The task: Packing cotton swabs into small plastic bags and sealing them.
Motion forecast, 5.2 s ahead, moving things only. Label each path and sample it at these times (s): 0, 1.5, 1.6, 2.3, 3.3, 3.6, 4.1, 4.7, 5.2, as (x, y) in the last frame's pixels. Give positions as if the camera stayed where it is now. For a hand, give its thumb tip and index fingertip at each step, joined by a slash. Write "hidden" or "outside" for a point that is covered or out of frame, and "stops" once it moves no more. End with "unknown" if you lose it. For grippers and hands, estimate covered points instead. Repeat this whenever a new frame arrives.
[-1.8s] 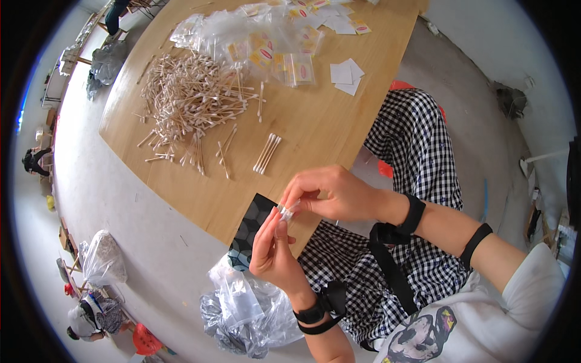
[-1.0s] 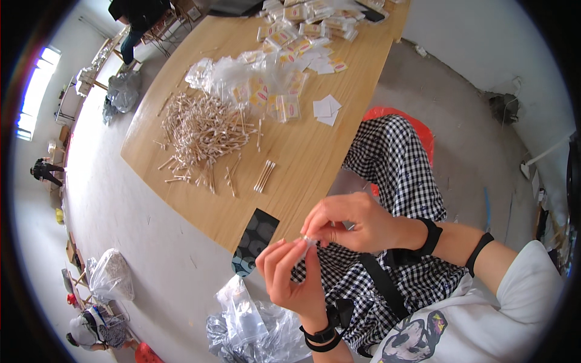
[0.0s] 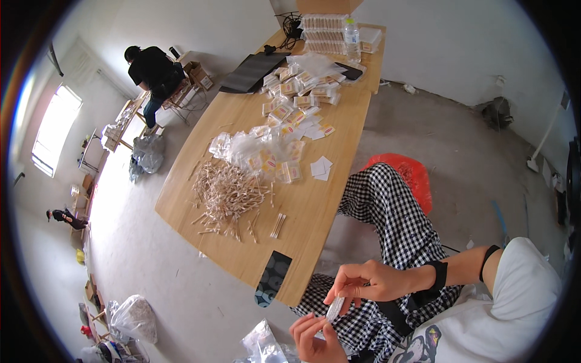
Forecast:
small plastic bag filled with cotton swabs: (334, 309) (349, 287) (349, 284) hidden hidden hidden hidden hidden hidden
empty small clear bag with yellow label: hidden hidden hidden hidden (306, 160) (297, 179) (298, 253) (296, 273) (300, 275)
left hand: (331, 321)/(326, 320) (333, 293)/(332, 288) (337, 294)/(335, 289) (337, 332)/(330, 334) (367, 357)/(367, 357) (340, 326)/(339, 325) (304, 265)/(300, 264) (292, 288)/(287, 285) (317, 279)/(306, 279)
right hand: (342, 298)/(341, 298) (339, 273)/(337, 272) (343, 270)/(341, 268) (335, 185)/(328, 179) (304, 160)/(299, 153) (301, 172)/(299, 169) (313, 226)/(303, 237) (313, 260)/(308, 264) (317, 279)/(310, 274)

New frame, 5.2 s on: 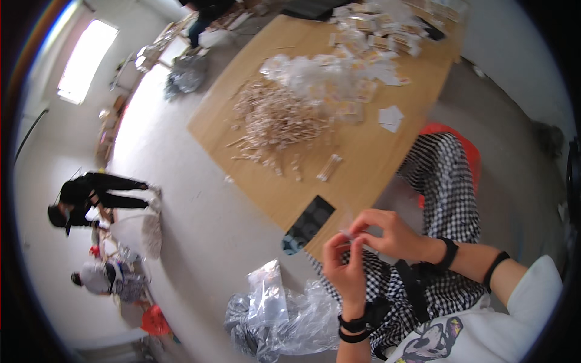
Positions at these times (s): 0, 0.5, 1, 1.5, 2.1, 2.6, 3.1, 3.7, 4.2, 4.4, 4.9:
empty small clear bag with yellow label: (349, 232) (349, 235) (350, 251) (350, 234) (340, 230) (353, 198) (327, 187) (319, 194) stops
left hand: (360, 239)/(348, 236) (362, 238)/(362, 230) (365, 248)/(367, 247) (361, 246)/(362, 254) (329, 230)/(327, 221) (335, 210)/(331, 206) (306, 198)/(305, 198) (196, 123)/(180, 110) (225, 94)/(208, 73) (224, 77)/(209, 56) (253, 97)/(238, 68)
right hand: (361, 240)/(356, 233) (372, 241)/(360, 234) (367, 246)/(361, 240) (372, 245)/(365, 239) (350, 235)/(345, 227) (360, 198)/(361, 201) (396, 84)/(399, 71) (233, 16)/(211, 7) (225, 44)/(199, 44) (198, 33)/(173, 30) (271, 59)/(255, 48)

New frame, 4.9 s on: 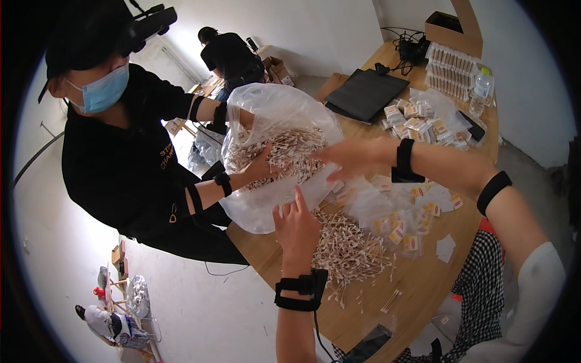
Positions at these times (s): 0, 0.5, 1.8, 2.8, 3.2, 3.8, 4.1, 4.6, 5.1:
left hand: (312, 224)/(296, 189) (267, 246)/(266, 231) (308, 274)/(299, 266) (315, 274)/(311, 267) (316, 270)/(309, 264) (282, 277)/(265, 269) (288, 261)/(266, 241) (267, 226)/(258, 225) (237, 185)/(232, 193)
right hand: (333, 181)/(313, 164) (340, 122)/(335, 125) (390, 193)/(377, 187) (322, 164)/(294, 155) (375, 168)/(352, 153) (422, 199)/(405, 180) (382, 199)/(363, 190) (285, 178)/(292, 173) (271, 163)/(289, 166)

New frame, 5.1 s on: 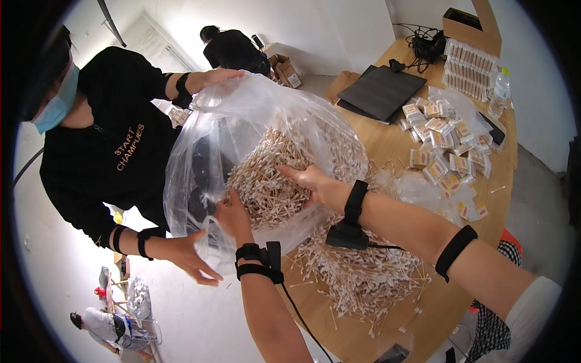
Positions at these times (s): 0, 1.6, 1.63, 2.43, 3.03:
large handful of cotton swabs: (265, 189) (339, 177) (345, 183) (366, 194) (349, 185)
left hand: (236, 192)/(230, 201) (325, 205)/(297, 198) (336, 211)/(309, 203) (362, 212)/(342, 203) (357, 233)/(320, 213)
right hand: (274, 169)/(294, 171) (360, 191)/(341, 194) (367, 198)/(349, 200) (373, 202)/(366, 206) (362, 155)/(362, 167)

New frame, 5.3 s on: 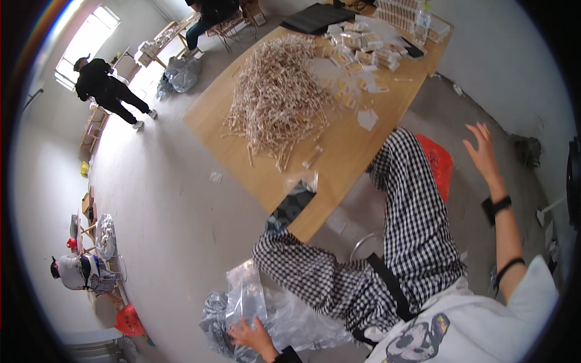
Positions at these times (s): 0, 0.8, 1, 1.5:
empty small clear bag with yellow label: (303, 182) (317, 206) (335, 229) (345, 259)
left hand: (258, 330)/(244, 330) (309, 213)/(292, 203) (326, 237)/(311, 227) (359, 249)/(344, 248)
right hand: (469, 135)/(467, 126) (331, 208)/(329, 198) (345, 224)/(340, 217) (351, 251)/(348, 245)

